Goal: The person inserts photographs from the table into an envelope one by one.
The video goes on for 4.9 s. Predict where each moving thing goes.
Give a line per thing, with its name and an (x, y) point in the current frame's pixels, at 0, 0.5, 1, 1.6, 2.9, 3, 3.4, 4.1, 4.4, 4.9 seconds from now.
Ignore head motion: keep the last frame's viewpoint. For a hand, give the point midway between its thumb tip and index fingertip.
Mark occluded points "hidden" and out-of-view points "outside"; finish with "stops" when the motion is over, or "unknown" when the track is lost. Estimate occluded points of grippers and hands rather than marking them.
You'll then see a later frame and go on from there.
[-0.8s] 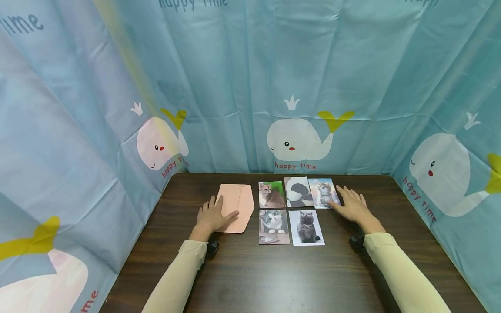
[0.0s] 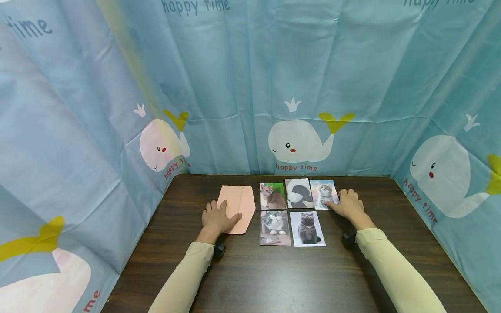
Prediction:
kitten photo with pastel blue background: (325, 194) (325, 194) (326, 194) (330, 191) (284, 191) (281, 192) (271, 194) (262, 196) (260, 196) (256, 196)
right hand: (330, 203) (332, 203) (334, 202) (339, 197) (293, 198) (289, 199) (279, 201) (269, 202) (265, 202) (258, 204)

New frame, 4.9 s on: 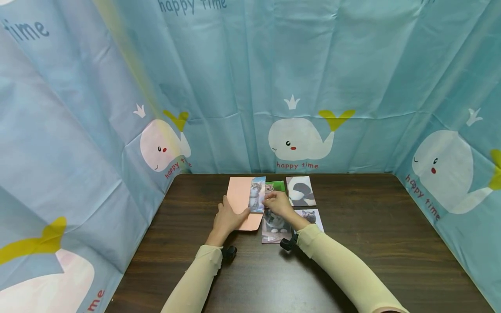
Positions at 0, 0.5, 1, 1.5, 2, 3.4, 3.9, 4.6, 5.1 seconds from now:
right hand: (259, 202) (253, 202) (249, 203) (248, 202) (250, 201) (301, 196) (307, 197) stops

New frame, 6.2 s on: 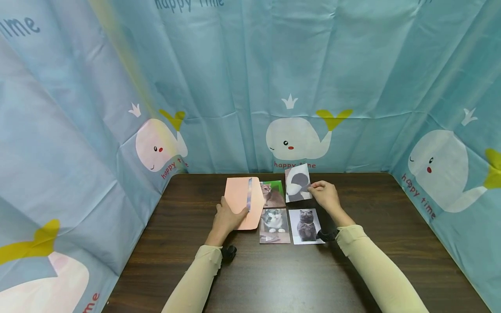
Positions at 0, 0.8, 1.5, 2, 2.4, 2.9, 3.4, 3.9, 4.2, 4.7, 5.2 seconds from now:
photo of gray and white rounded shape: (297, 183) (273, 190) (262, 194) (258, 194) (256, 194) (254, 194) (253, 194) (251, 194) stops
right hand: (306, 189) (282, 197) (269, 200) (264, 200) (260, 201) (255, 202) (254, 203) (249, 203) (248, 203) stops

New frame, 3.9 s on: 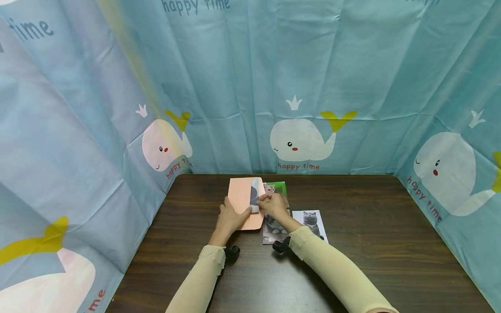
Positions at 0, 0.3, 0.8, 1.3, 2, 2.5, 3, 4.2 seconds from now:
right hand: (253, 203) (251, 203) (250, 202) (248, 202) (257, 199) (274, 198) (283, 198) (279, 201)

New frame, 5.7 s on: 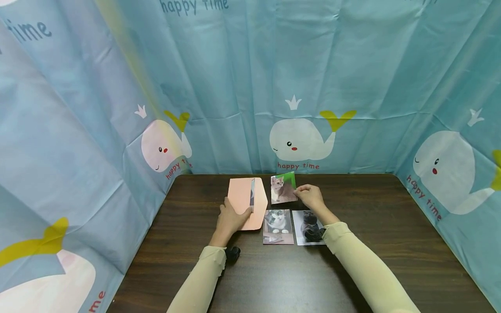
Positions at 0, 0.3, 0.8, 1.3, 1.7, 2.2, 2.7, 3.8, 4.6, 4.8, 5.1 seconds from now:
kitten photo with green background: (283, 189) (282, 186) (272, 191) (264, 195) (261, 195) (258, 194) (256, 193) stops
right hand: (292, 193) (290, 191) (280, 196) (273, 199) (267, 198) (261, 198) (255, 197) (250, 198) (248, 197) (252, 197) (263, 198)

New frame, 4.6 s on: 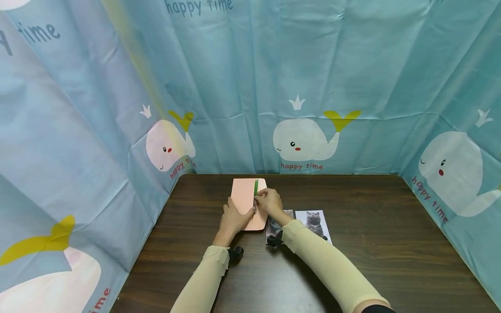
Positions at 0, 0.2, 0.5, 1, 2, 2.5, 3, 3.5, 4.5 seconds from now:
dark gray cat photo with white background: (314, 223) (314, 223) (314, 223) (314, 223) (314, 223) (311, 228) (312, 229) (312, 228) (302, 206)
right hand: (251, 197) (255, 197) (266, 198) (289, 204) (319, 230) (318, 233) (318, 230) (320, 230) (308, 204)

